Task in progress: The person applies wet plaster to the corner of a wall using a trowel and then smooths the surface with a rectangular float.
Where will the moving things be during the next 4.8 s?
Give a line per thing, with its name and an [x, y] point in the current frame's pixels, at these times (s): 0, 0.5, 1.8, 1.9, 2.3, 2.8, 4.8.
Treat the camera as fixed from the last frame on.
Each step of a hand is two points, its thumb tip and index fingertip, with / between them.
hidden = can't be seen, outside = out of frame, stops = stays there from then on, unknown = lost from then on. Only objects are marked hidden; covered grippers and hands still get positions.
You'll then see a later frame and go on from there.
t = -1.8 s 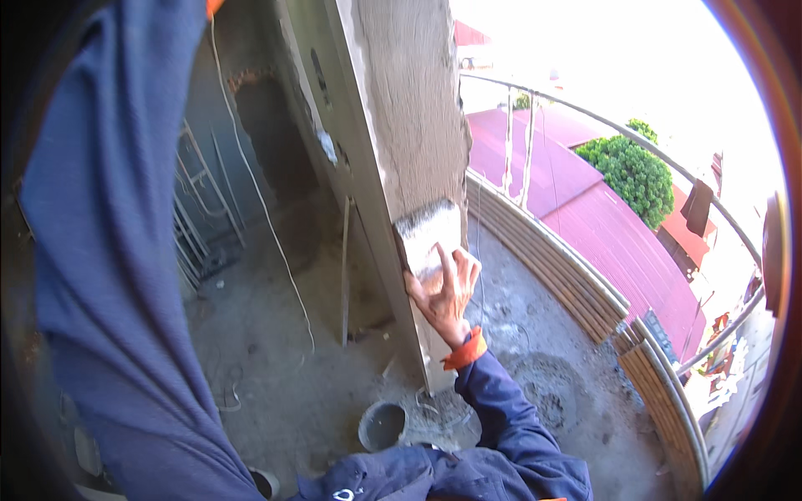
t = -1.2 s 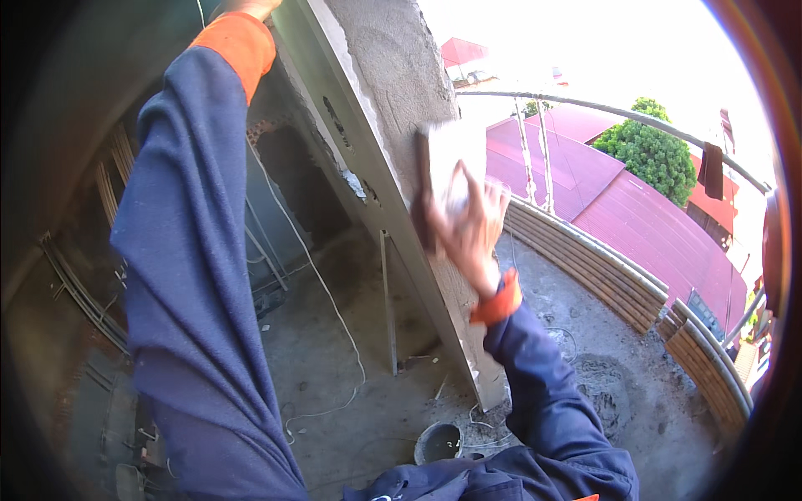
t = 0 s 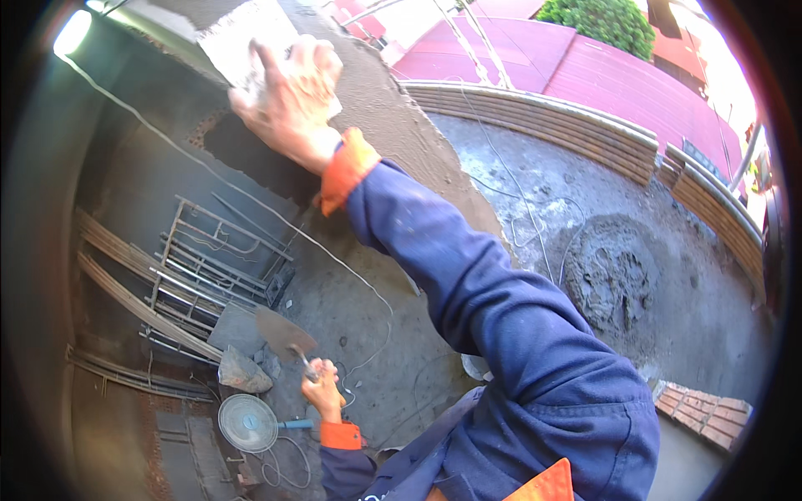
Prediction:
rectangular plastering float: [261, 56] [409, 138] [311, 57] [346, 32] [302, 11] outside outside
pointed trowel with wooden handle: [291, 343] [368, 409] [421, 417] [418, 416] [430, 414] [438, 407] hidden
left hand: [329, 363]/[323, 363] [397, 420]/[392, 422] [442, 430]/[437, 433] [440, 430]/[435, 432] [461, 434]/[454, 424] [467, 422]/[459, 414] unknown
right hand: [254, 99]/[277, 55] [392, 171]/[422, 138] [309, 80]/[323, 30] [340, 36]/[369, 6] [291, 23]/outside outside outside

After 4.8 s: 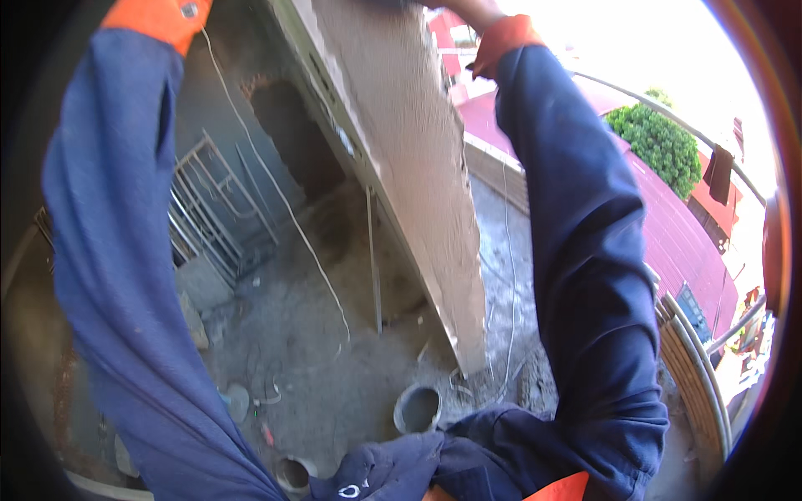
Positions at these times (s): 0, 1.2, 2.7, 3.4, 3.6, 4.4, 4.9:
rectangular plastering float: [382, 4] [477, 325] [451, 324] [429, 279] [447, 319] [436, 316] [470, 387]
pointed trowel with wooden handle: hidden [203, 200] [318, 449] [341, 452] [341, 451] [352, 457] [367, 462]
left hand: outside [236, 188]/[243, 145] [334, 477]/[328, 468] [350, 480]/[347, 470] [354, 478]/[347, 469] [360, 483]/[356, 473] [376, 483]/[372, 476]
right hand: outside [459, 346]/[489, 330] [435, 321]/[460, 327] [417, 307]/[444, 295] [425, 332]/[456, 324] [412, 332]/[445, 329] [474, 384]/[473, 386]

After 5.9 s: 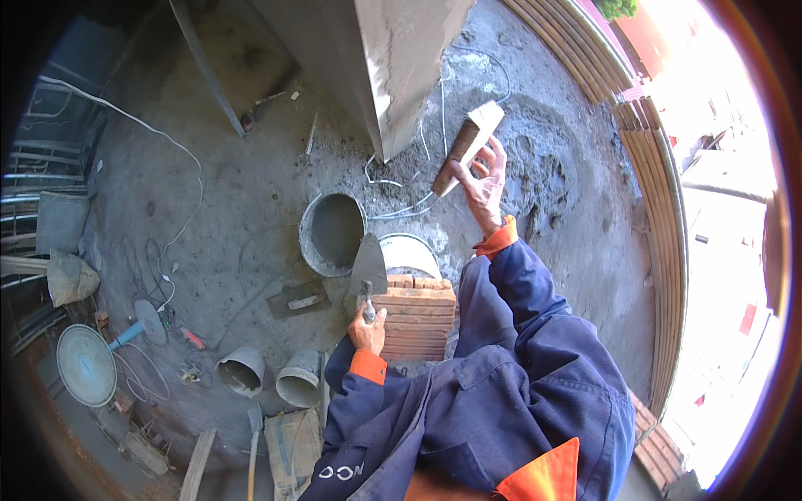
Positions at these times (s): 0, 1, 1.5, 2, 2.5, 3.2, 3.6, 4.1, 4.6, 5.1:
rectangular plastering float: [466, 148] [420, 64] [410, 108] [412, 127] [400, 131] [406, 130] [417, 117] [419, 116] [420, 115] [410, 118]
pointed trowel with wooden handle: [367, 278] [367, 273] [359, 273] [362, 271] [366, 264] [370, 262] [371, 267] [372, 277] [376, 283] [377, 307]
left hand: [383, 311]/[367, 299] [382, 309]/[363, 294] [378, 311]/[357, 301] [382, 309]/[358, 302] [380, 311]/[358, 300] [380, 309]/[358, 297] [380, 311]/[359, 301] [381, 310]/[363, 298] [381, 308]/[366, 297] [381, 320]/[375, 315]
right hand: [451, 166]/[490, 137] [414, 19]/outside [398, 129]/[421, 107] [421, 132]/[404, 143] [414, 125]/[397, 144] [412, 138]/[399, 141] [414, 140]/[401, 142] [426, 135]/[415, 136] [424, 129]/[415, 128] [414, 132]/[405, 131]

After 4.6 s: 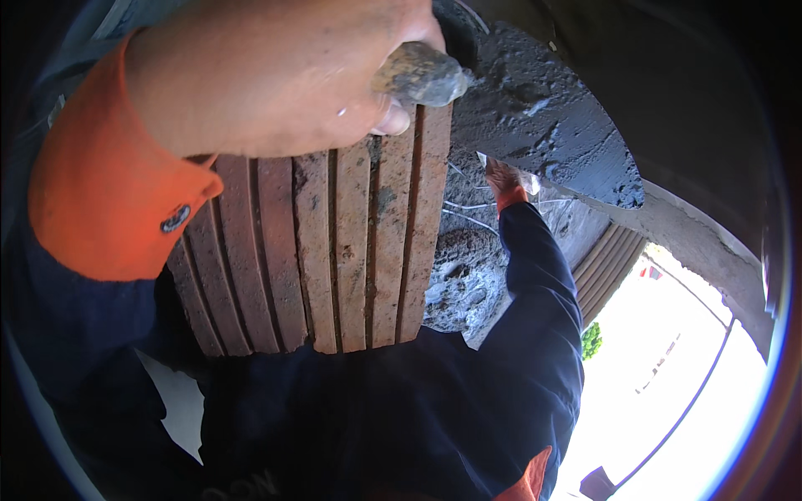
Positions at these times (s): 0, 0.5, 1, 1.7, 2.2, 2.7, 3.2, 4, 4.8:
rectangular plastering float: [511, 173] [510, 161] [540, 180] [520, 172] [704, 264] [576, 148] [581, 199] [580, 282] [663, 201]
pointed trowel with wooden handle: [520, 113] [508, 108] [525, 108] [497, 96] [455, 69] [436, 40] [425, 36] [427, 12] [496, 229]
left hand: [389, 109]/[409, 62] [370, 108]/[377, 86] [372, 101]/[414, 50] [359, 107]/[380, 38] [344, 103]/[373, 45] [335, 96]/[349, 33] [325, 88]/[348, 30] [333, 78]/[344, 13] [654, 122]/[578, 142]
right hand: [492, 175]/[492, 163] [489, 163]/[489, 152] [509, 172]/[504, 159] [493, 163]/[492, 147] [695, 240]/[727, 266] [542, 147]/[582, 166] unknown

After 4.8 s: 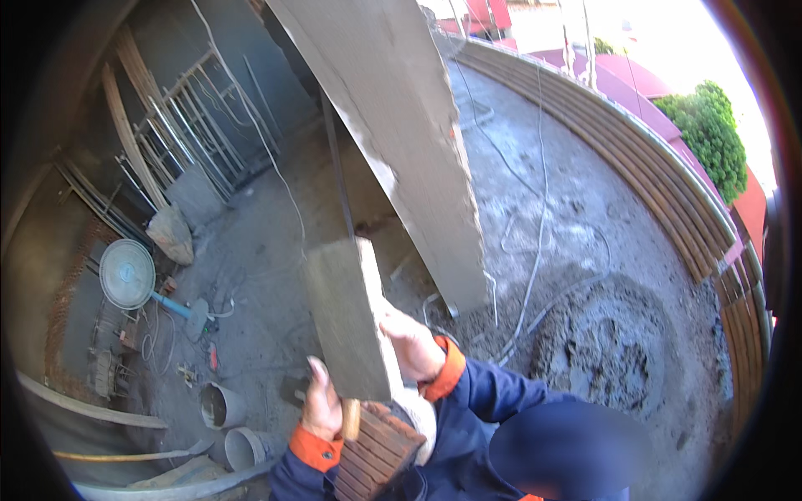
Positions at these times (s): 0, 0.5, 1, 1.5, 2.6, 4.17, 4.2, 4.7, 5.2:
rectangular plastering float: [353, 322] [357, 332] [376, 332] [415, 336] [424, 292] [378, 319] [380, 318] [405, 305] [353, 263]
pointed trowel with wooden handle: [351, 407] [377, 419] [518, 331] [593, 375] [501, 279] [493, 189] [499, 195] [464, 293] [473, 275]
left hand: [308, 360]/[350, 354] [342, 385]/[378, 370] [354, 376]/[368, 369] [399, 376]/[399, 368] [431, 344]/[423, 324] [387, 363]/[379, 346] [387, 362]/[380, 346] [394, 348]/[406, 335] [358, 319]/[350, 294]
right hand: [385, 322]/[348, 298] [383, 371]/[364, 373] [522, 361]/[522, 375] [591, 387]/[589, 404] [529, 316]/[533, 289] [508, 230]/[502, 245] [512, 238]/[504, 249] [476, 323]/[477, 308] [514, 295]/[514, 266]

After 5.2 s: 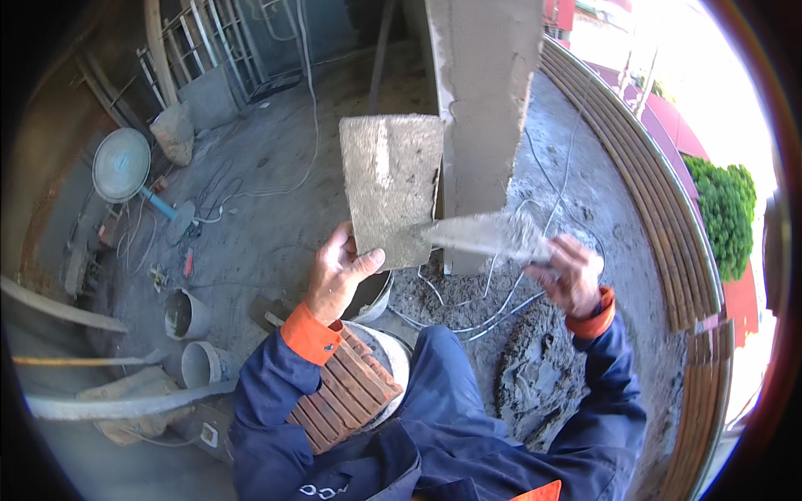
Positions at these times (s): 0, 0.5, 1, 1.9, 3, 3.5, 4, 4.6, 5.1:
rectangular plastering float: [391, 190] [419, 257] [433, 282] [511, 269] [486, 309] [433, 305] [421, 300] [419, 297] [454, 249]
pointed trowel with wooden handle: [499, 238] [570, 356] [543, 360] [576, 255] [526, 207] [544, 165] [512, 198] [517, 195] [524, 241]
left hand: [382, 248]/[375, 221] [391, 299]/[389, 277] [407, 314]/[407, 296] [509, 306]/[503, 290] [472, 351]/[470, 331] [425, 347]/[424, 324] [415, 343]/[413, 320] [412, 342]/[410, 318] [451, 299]/[441, 267]
right hand: [530, 268]/[539, 242] [567, 367]/[559, 380] [548, 358]/[537, 367] [568, 313]/[579, 297] [546, 234]/[557, 221] [555, 210]/[556, 200] [529, 232]/[522, 233] [533, 230]/[527, 230] [556, 271]/[565, 247]

